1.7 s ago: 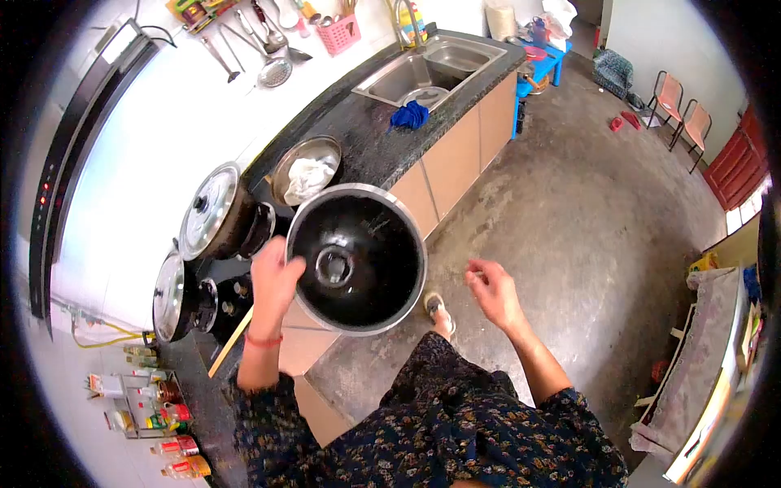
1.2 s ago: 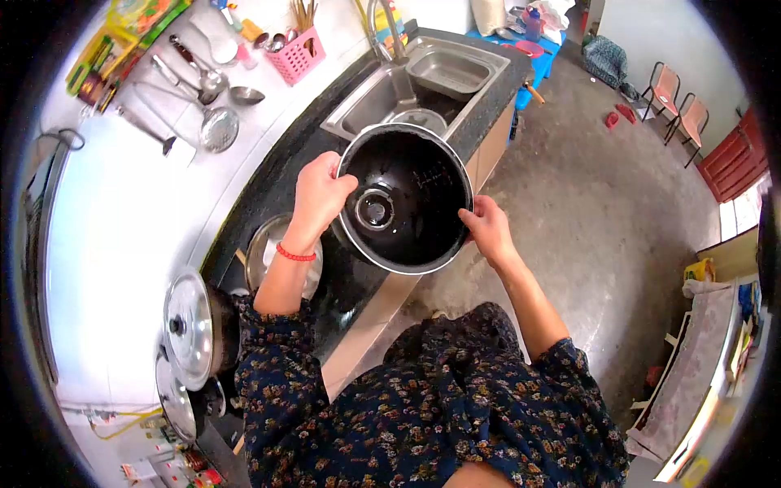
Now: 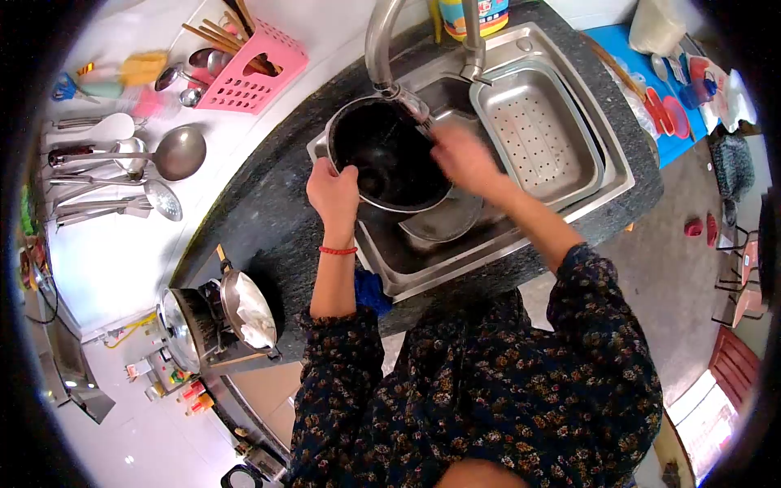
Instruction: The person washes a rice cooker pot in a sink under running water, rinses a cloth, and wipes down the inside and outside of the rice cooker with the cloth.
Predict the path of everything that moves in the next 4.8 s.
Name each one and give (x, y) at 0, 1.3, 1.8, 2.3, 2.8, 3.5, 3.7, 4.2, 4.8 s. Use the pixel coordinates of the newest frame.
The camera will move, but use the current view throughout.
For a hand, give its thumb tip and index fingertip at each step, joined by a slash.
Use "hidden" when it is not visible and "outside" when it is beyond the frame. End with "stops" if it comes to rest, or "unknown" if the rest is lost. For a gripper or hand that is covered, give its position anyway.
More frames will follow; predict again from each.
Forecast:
black rice cooker pot: (388, 155) (397, 170) (400, 172) (462, 173) (466, 175) (424, 188) (412, 184) (392, 143) (419, 175)
left hand: (346, 169)/(335, 179) (348, 179)/(343, 184) (351, 182)/(347, 183) (420, 152)/(414, 158) (452, 98)/(455, 108) (390, 139)/(403, 145) (398, 132)/(401, 134) (389, 165)/(392, 143) (392, 178)/(397, 162)
right hand: (438, 150)/(438, 134) (441, 133)/(441, 127) (453, 143)/(455, 129) (486, 174)/(492, 158) (498, 171)/(505, 155) (442, 177)/(442, 162) (425, 174)/(427, 165) (415, 183)/(396, 180) (405, 160)/(399, 138)

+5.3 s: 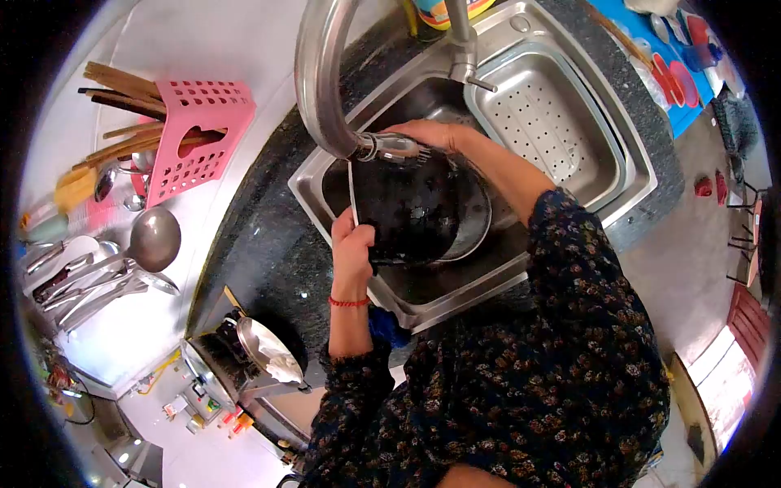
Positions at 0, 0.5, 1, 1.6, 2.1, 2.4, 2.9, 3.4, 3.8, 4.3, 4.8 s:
black rice cooker pot: (405, 205) (405, 206) (416, 191) (410, 180) (399, 185) (396, 182) (388, 183) (422, 190) (448, 193) (479, 211) (458, 218)
left hand: (369, 232)/(377, 205) (363, 247)/(360, 243) (363, 193)/(376, 183) (368, 186)/(382, 175) (367, 196)/(383, 183) (368, 203)/(383, 189) (365, 225)/(377, 208) (384, 209)/(395, 197) (397, 168)/(403, 163) (470, 129)/(468, 114) (401, 206)/(411, 191)
right hand: (385, 138)/(373, 142) (428, 146)/(414, 159) (452, 136)/(447, 142) (446, 123)/(444, 135) (420, 117)/(413, 118) (424, 118)/(407, 112) (381, 240)/(368, 227) (467, 130)/(466, 138) (522, 167)/(499, 175) (549, 211)/(538, 222) (448, 255)/(473, 252)

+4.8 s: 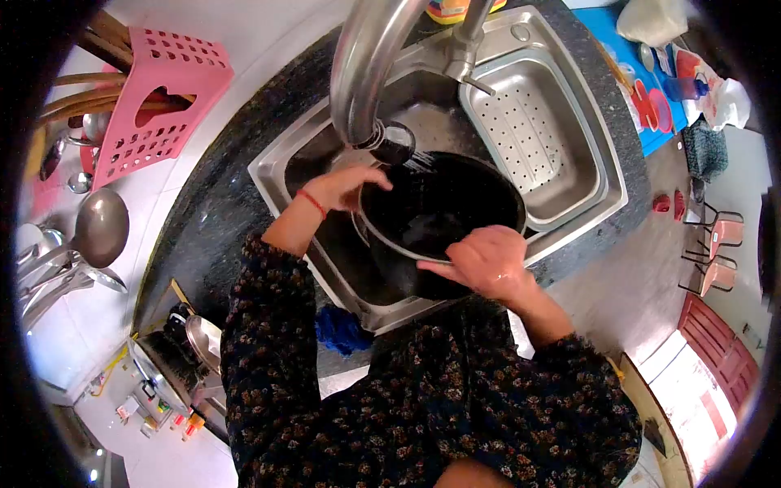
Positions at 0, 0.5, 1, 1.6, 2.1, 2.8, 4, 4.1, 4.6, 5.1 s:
black rice cooker pot: (441, 220) (432, 202) (388, 204) (383, 217) (363, 205) (367, 211) (432, 230) (434, 238) (402, 244) (399, 242)
left hand: (374, 202)/(385, 186) (380, 236)/(382, 232) (346, 242)/(344, 223) (341, 255)/(324, 208) (321, 244)/(300, 192) (314, 225)/(313, 187) (378, 210)/(388, 212) (372, 213)/(397, 216) (362, 236)/(403, 222) (358, 233)/(366, 225)
right hand: (434, 260)/(463, 258) (461, 272)/(476, 248) (457, 199)/(459, 170) (445, 210)/(449, 187) (400, 156)/(413, 145) (422, 182)/(427, 165) (466, 237)/(472, 223) (460, 250)/(466, 242) (368, 351)/(364, 354) (434, 246)/(435, 235)

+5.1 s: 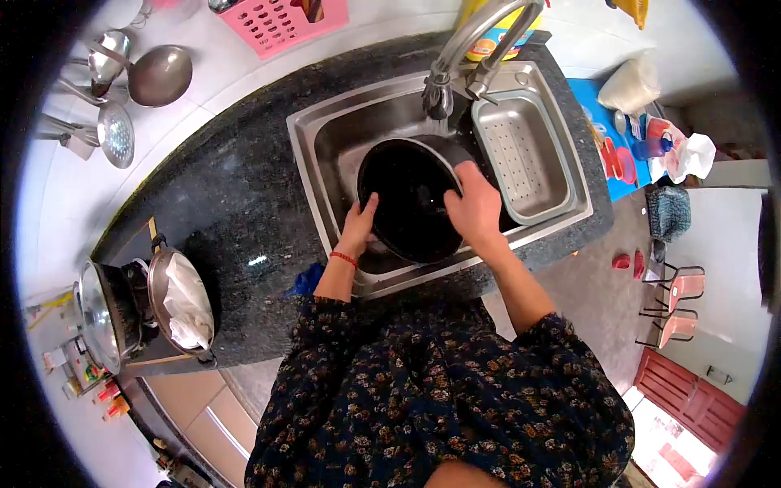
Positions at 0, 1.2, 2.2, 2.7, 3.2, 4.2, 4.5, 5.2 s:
black rice cooker pot: (414, 199) (435, 185) (464, 164) (422, 191) (408, 170) (401, 163) (421, 157) (465, 142)
left hand: (374, 192)/(375, 198) (378, 150)/(383, 166) (419, 143)/(418, 143) (362, 186)/(364, 181) (355, 167)/(351, 161) (357, 169)/(352, 170) (368, 154)/(363, 160) (443, 179)/(435, 169)
right hand: (453, 189)/(457, 177) (490, 165)/(487, 159) (514, 166)/(523, 151) (480, 185)/(487, 169) (452, 160)/(460, 147) (441, 150)/(446, 141) (472, 150)/(477, 143) (487, 156)/(490, 154)

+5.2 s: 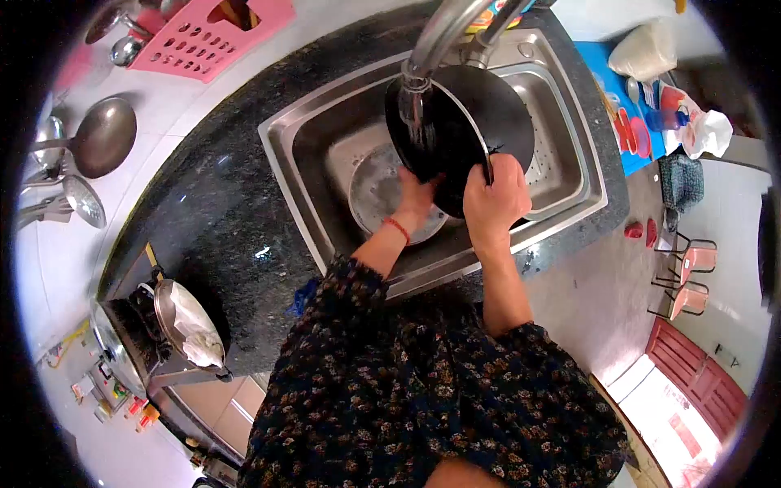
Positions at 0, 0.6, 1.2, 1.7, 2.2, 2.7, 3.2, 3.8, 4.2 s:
black rice cooker pot: (459, 137) (430, 170) (393, 163) (371, 193) (414, 202) (413, 208) (393, 196) (371, 217) (402, 183)
left hand: (438, 172)/(428, 161) (393, 182)/(389, 178) (360, 205)/(352, 193) (326, 236)/(326, 237) (352, 186)/(337, 196) (342, 185)/(344, 201) (324, 167)/(329, 188) (358, 118)/(341, 134) (334, 142)/(334, 161)
right hand: (484, 163)/(487, 163) (453, 188)/(456, 194) (433, 186)/(440, 185) (413, 175)/(428, 168) (460, 168)/(470, 170) (463, 175)/(466, 168) (433, 161)/(437, 151) (394, 209)/(388, 215) (444, 161)/(437, 158)

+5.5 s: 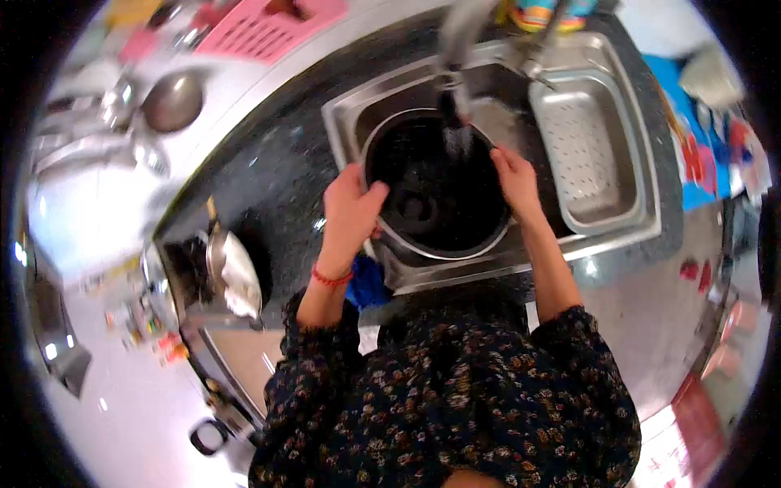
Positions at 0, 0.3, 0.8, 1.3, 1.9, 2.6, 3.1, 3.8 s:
black rice cooker pot: (436, 184) (404, 224) (391, 226) (291, 195) (265, 202) stops
blue cloth: (366, 282) (366, 282) (366, 282) (366, 282) (366, 282) (377, 260) (453, 136) (461, 148)
left hand: (381, 182)/(379, 183) (363, 177)/(353, 198) (381, 133)/(373, 145) (225, 213)/(227, 219) (222, 243)/(228, 243) (287, 284)/(285, 279) (419, 145)/(441, 144) (441, 121)/(458, 124)
right hand: (492, 152)/(494, 147) (464, 192)/(457, 190) (396, 225)/(380, 225) (339, 156)/(339, 152) (275, 158)/(293, 148) (368, 263)/(368, 242) (449, 121)/(457, 112) (457, 124)/(470, 116)

